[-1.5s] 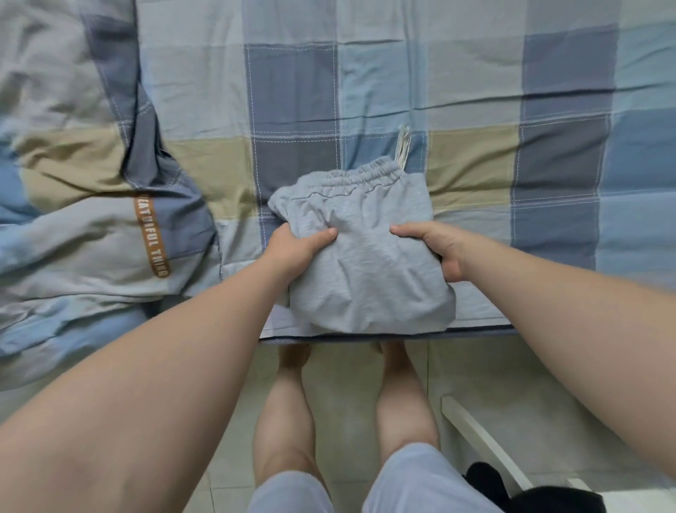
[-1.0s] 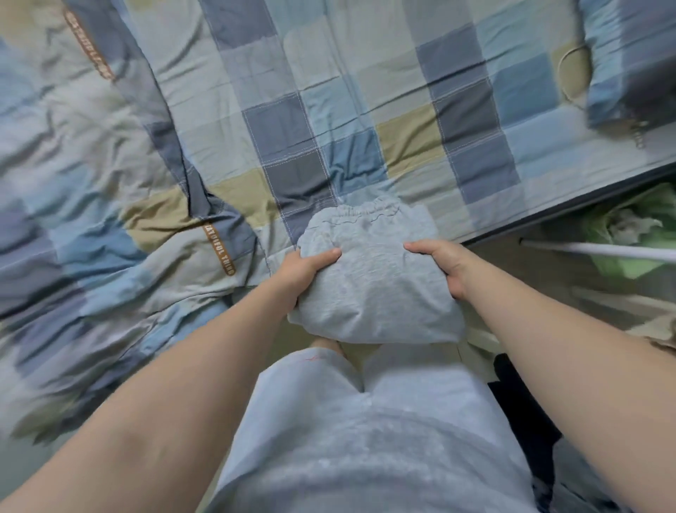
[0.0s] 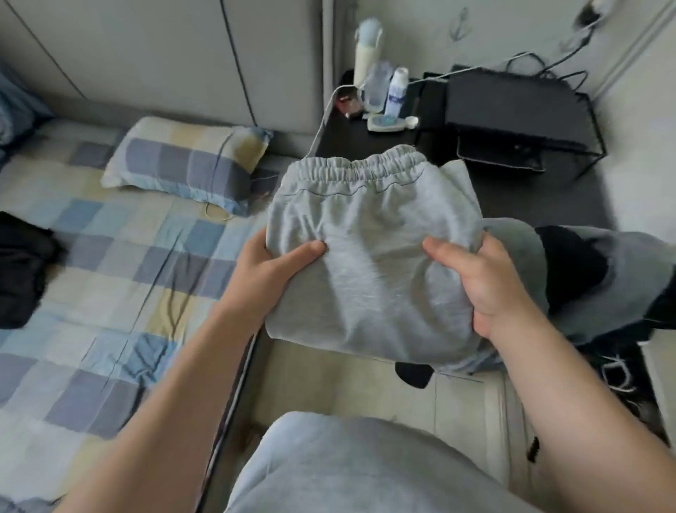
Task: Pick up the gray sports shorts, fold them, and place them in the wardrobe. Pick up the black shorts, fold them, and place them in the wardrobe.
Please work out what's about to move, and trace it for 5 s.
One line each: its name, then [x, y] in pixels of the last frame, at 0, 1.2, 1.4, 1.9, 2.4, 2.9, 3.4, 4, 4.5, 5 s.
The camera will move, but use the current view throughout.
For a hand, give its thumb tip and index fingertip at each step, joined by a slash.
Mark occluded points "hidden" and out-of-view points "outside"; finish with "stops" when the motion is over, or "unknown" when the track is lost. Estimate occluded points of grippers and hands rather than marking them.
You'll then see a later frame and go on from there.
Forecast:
gray sports shorts: [375, 259] outside outside outside outside outside outside outside outside hidden
left hand: [325, 246]/[314, 229] outside outside outside outside outside outside outside [524, 380]/[522, 336] [205, 333]/[194, 295]
right hand: [423, 241]/[419, 233] outside outside outside outside outside outside outside [580, 398]/[599, 357] [229, 335]/[238, 293]

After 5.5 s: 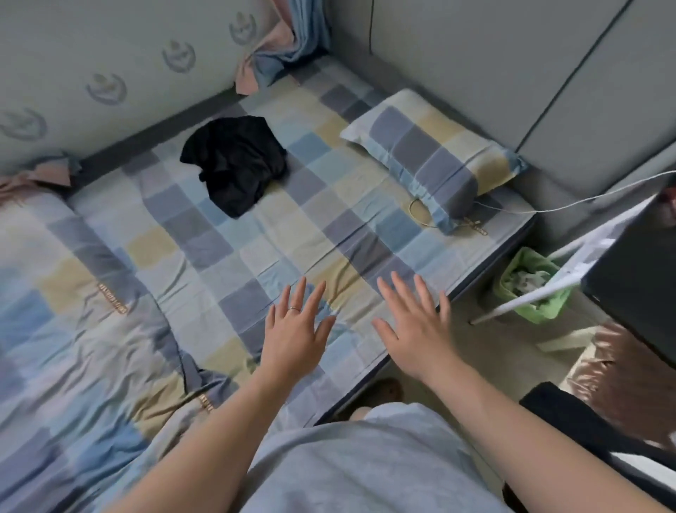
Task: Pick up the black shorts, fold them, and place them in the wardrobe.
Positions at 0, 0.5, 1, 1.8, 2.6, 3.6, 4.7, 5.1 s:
black shorts: [236, 162] [236, 162] [236, 162] [231, 162] [247, 202] [317, 314] [303, 286] [360, 271]
left hand: [332, 312]/[320, 279] [305, 236]/[293, 212] [252, 211]/[246, 197] [235, 205]/[237, 202] [257, 259]/[255, 265] [241, 239]/[250, 259] [154, 261]/[136, 247] [358, 257]/[333, 235]
right hand: [376, 313]/[383, 275] [351, 233]/[352, 204] [277, 199]/[281, 183] [259, 193]/[256, 191] [291, 245]/[290, 251] [289, 269]/[290, 263] [335, 241]/[335, 245] [303, 191]/[300, 192]

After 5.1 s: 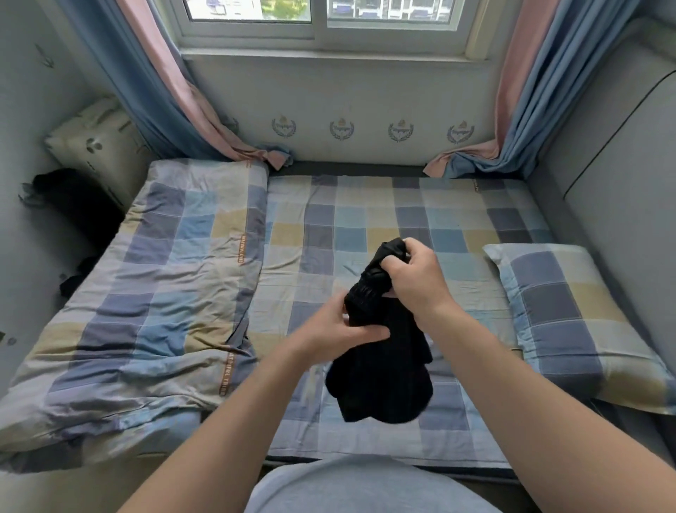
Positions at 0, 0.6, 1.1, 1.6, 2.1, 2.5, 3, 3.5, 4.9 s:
black shorts: [382, 344] [343, 330] [368, 308] [405, 333] [330, 352] [340, 349] [362, 359] [351, 356] [356, 356]
left hand: [388, 331]/[383, 304] [327, 259]/[329, 261] [327, 255]/[330, 262] [369, 287]/[375, 293] [371, 291]/[371, 297] [298, 301]/[312, 296] [266, 329]/[271, 330] [282, 325]/[281, 321] [309, 288]/[320, 293]
right hand: [385, 259]/[382, 258] [365, 294]/[371, 277] [399, 276]/[380, 269] [423, 264]/[403, 278] [363, 308]/[364, 290] [418, 308]/[411, 311] [453, 333]/[443, 325] [419, 315]/[409, 304] [394, 284]/[397, 283]

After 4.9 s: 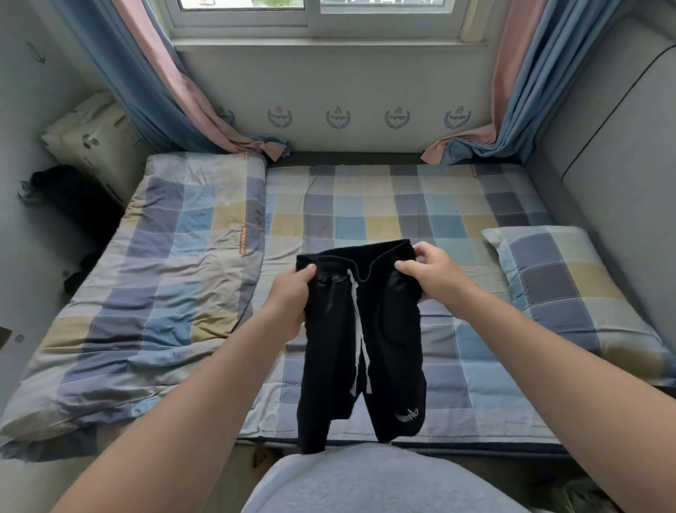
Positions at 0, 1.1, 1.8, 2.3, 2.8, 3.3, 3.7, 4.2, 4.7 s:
black shorts: [361, 333] [324, 351] [317, 271] [320, 386] [322, 377] [328, 384] [326, 400] [302, 427] [344, 493]
left hand: [313, 269]/[325, 274] [309, 314]/[320, 300] [308, 292]/[314, 283] [290, 452]/[302, 447] [313, 377]/[311, 374] [311, 379]/[283, 375] [316, 396]/[306, 397] [291, 409]/[276, 408] [344, 439]/[344, 433]
right hand: [396, 262]/[399, 262] [342, 317]/[335, 312] [346, 295]/[342, 282] [329, 456]/[324, 447] [338, 375]/[341, 378] [359, 377]/[380, 386] [341, 406]/[349, 410] [335, 430]/[342, 433] outside

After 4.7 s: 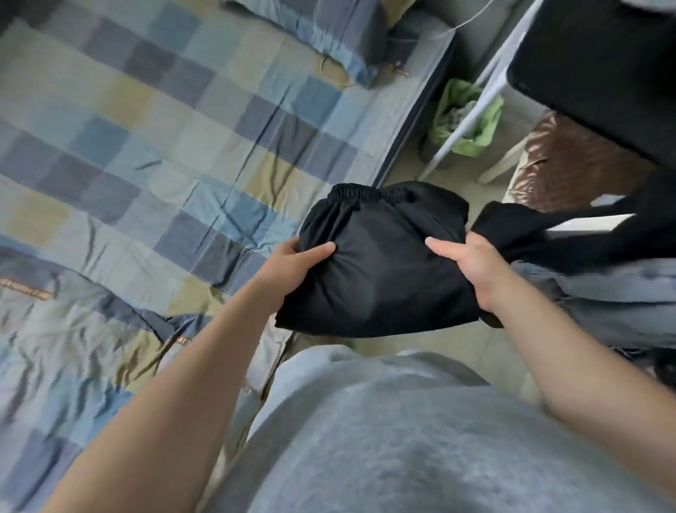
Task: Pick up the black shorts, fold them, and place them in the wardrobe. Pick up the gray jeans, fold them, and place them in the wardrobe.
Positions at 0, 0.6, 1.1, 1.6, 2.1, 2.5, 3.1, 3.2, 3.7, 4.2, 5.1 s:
black shorts: [380, 261] outside outside outside outside outside outside outside outside stops
left hand: [335, 247]/[329, 247] outside outside outside outside outside outside outside outside outside outside
right hand: [425, 241]/[430, 236] outside outside outside outside outside outside outside outside outside outside

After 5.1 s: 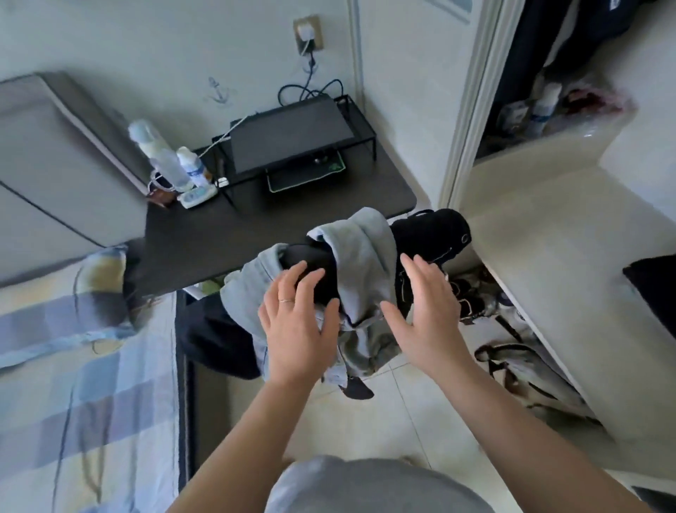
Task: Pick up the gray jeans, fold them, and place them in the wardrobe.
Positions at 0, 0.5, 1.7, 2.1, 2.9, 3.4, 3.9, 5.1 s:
gray jeans: [338, 286] [309, 322] outside outside outside outside outside outside
left hand: [333, 301]/[318, 273] [271, 251]/[266, 266] outside outside outside outside outside outside
right hand: [383, 302]/[404, 256] [319, 230]/[334, 231] outside outside outside outside outside outside

